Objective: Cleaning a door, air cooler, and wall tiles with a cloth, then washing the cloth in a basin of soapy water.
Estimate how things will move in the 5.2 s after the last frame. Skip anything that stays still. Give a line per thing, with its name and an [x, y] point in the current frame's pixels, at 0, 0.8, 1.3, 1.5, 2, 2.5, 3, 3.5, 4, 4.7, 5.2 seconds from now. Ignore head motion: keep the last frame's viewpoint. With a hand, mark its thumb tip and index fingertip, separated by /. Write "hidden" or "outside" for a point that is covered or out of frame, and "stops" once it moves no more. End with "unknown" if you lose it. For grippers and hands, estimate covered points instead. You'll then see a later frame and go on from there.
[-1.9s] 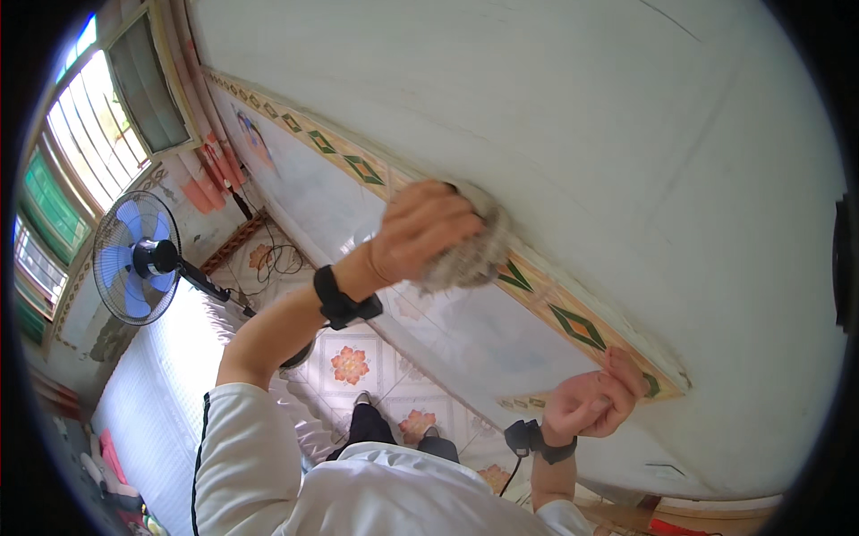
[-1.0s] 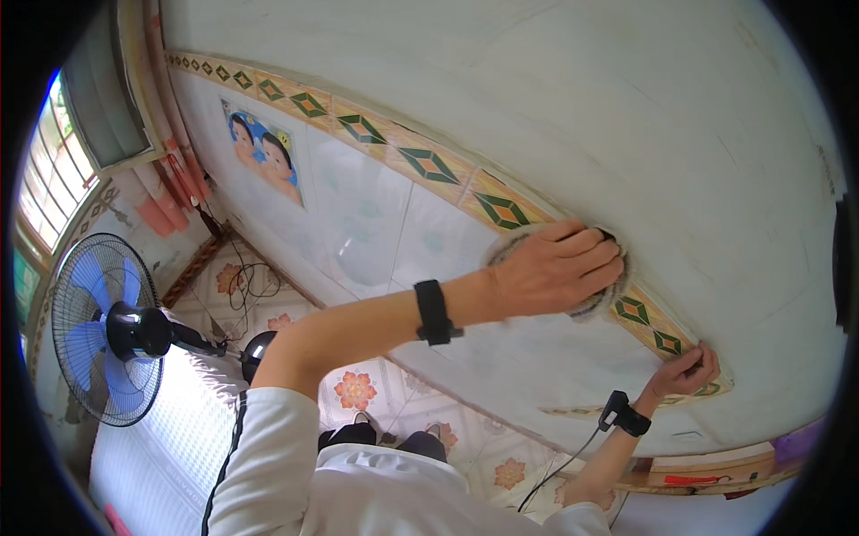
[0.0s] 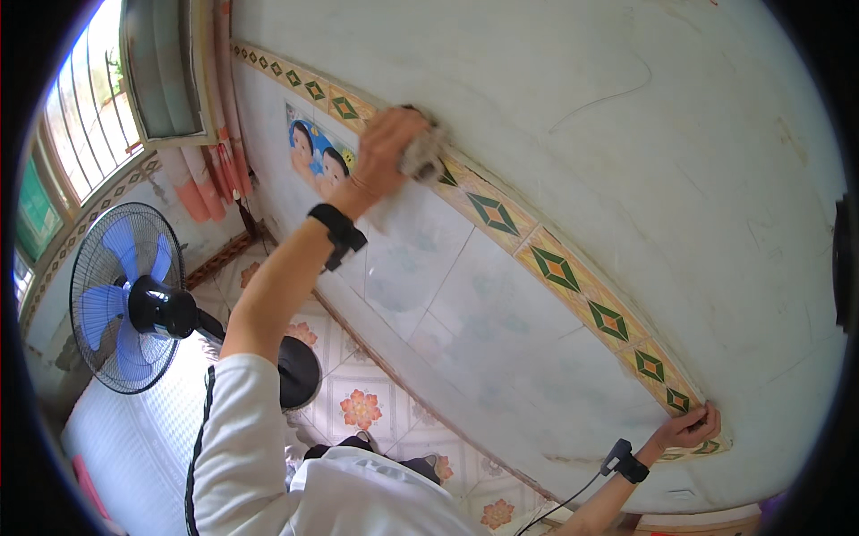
grey-beige cleaning cloth: [417, 151] [667, 398] [601, 311] [478, 207] [512, 228] [387, 133] [385, 132] [296, 78] [318, 95] [308, 91] [495, 228]
left hand: [428, 146]/[425, 121] [678, 417]/[691, 405] [601, 315]/[625, 303] [501, 237]/[490, 176] [527, 221]/[538, 208] [388, 124]/[392, 106] [408, 144]/[408, 117] [305, 80]/[299, 64] [324, 90]/[321, 75] [315, 87]/[318, 70] [517, 248]/[539, 226]
right hand: [706, 406]/[713, 400] [701, 417]/[712, 403] [700, 427]/[713, 411] [698, 419]/[712, 402] [682, 405]/[696, 390] [643, 356]/[656, 348] [646, 367]/[661, 357] [641, 350]/[660, 355] [643, 355]/[660, 354] [646, 368]/[666, 364] [646, 366]/[667, 365]

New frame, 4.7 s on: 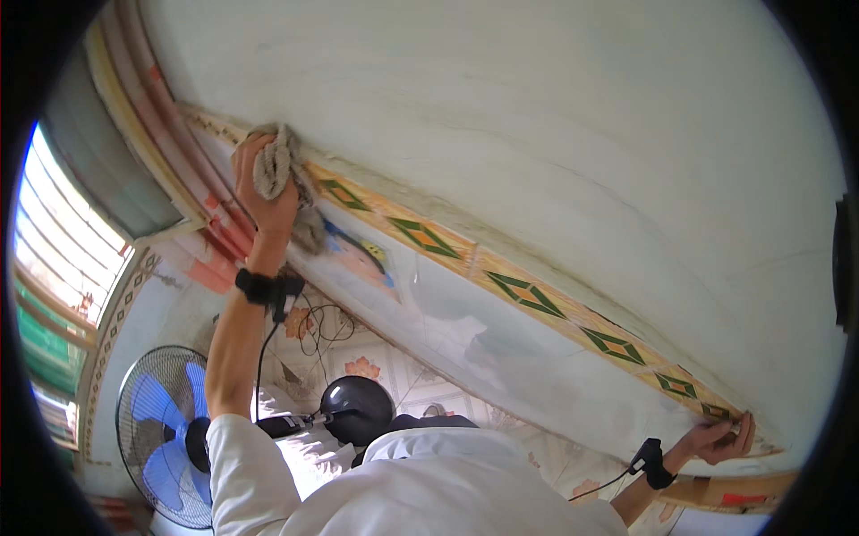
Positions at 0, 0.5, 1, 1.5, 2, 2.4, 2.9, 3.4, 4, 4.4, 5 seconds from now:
grey-beige cleaning cloth: [279, 169] [604, 351] [305, 173] [339, 188] [245, 127] [238, 199] [282, 293] [332, 335] [252, 237] [309, 159] [337, 165]
left hand: [286, 158]/[280, 134] [632, 378]/[662, 354] [324, 170]/[304, 146] [349, 179]/[334, 161] [248, 127]/[236, 108] [213, 200]/[221, 177] [247, 276]/[260, 250] [311, 353]/[315, 340] [279, 245]/[260, 235] [315, 164]/[304, 147] [336, 175]/[328, 153]
right hand: [733, 423]/[750, 413] [733, 424]/[751, 418] [739, 417]/[754, 410] [743, 420]/[753, 412] [744, 421]/[753, 413] [696, 461]/[707, 436] [359, 339]/[359, 304] [342, 292]/[350, 296] [504, 345]/[497, 327] [676, 395]/[679, 366] [645, 364]/[651, 338]

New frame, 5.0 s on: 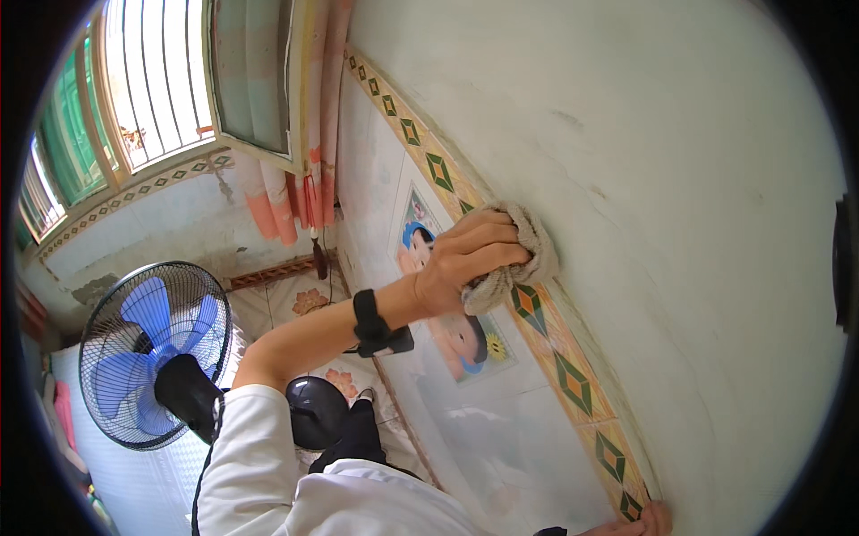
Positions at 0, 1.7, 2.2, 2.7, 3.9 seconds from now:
grey-beige cleaning cloth: [514, 255] [339, 48] [340, 43] [350, 56] [423, 291]
left hand: [505, 261]/[516, 239] [340, 47]/[334, 45] [337, 43]/[330, 43] [347, 60]/[346, 61] [420, 242]/[440, 235]

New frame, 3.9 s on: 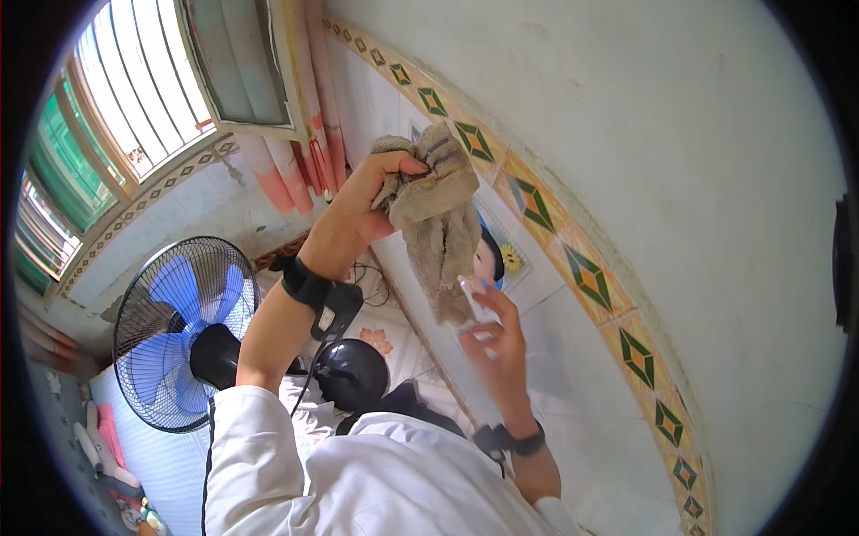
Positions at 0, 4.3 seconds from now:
grey-beige cleaning cloth: [434, 208] [387, 75]
left hand: [424, 160]/[443, 153] [403, 80]/[403, 78]
right hand: [465, 332]/[490, 292] [668, 493]/[680, 461]

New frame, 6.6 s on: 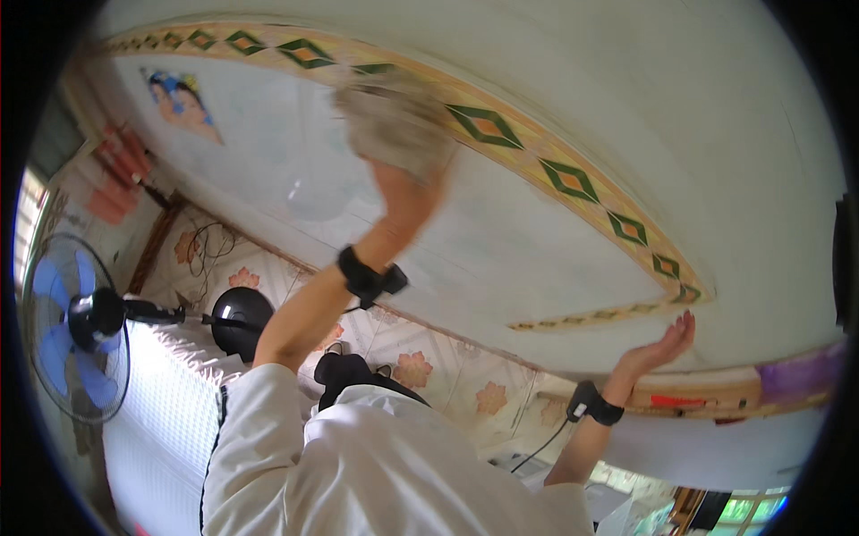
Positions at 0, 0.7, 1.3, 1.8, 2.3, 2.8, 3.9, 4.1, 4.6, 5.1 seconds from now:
grey-beige cleaning cloth: [395, 121] [363, 205] [569, 268] [397, 251] [504, 302] [420, 278] [335, 137] [266, 123] [322, 254] [181, 166]
left hand: [437, 144]/[423, 126] [346, 210]/[356, 206] [555, 271]/[578, 277] [383, 263]/[391, 263] [491, 304]/[497, 306] [416, 289]/[433, 289] [332, 146]/[336, 124] [253, 122]/[239, 107] [315, 248]/[317, 246] [186, 157]/[185, 156]
right hand: [683, 324]/[689, 312] [611, 449]/[618, 438] [566, 472]/[571, 450] outside [498, 515]/[501, 502] [520, 513]/[518, 502] [513, 140]/[538, 114] [515, 140]/[534, 118] [506, 142]/[524, 123] [505, 147]/[531, 131]

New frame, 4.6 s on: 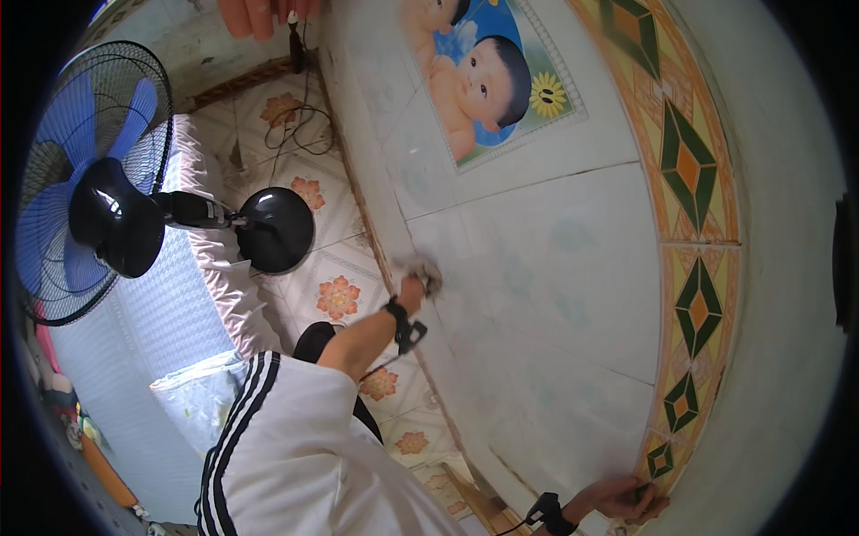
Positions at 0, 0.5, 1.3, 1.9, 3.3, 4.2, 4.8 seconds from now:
grey-beige cleaning cloth: [421, 276] [380, 76] [576, 469] [526, 463] [492, 531] outside outside
left hand: [421, 265]/[424, 265] [396, 75]/[393, 67] [552, 472]/[564, 479] [514, 467]/[515, 470] [499, 534]/[497, 532] outside outside
right hand: [641, 478]/[656, 483] [638, 483]/[653, 491] outside outside outside outside outside

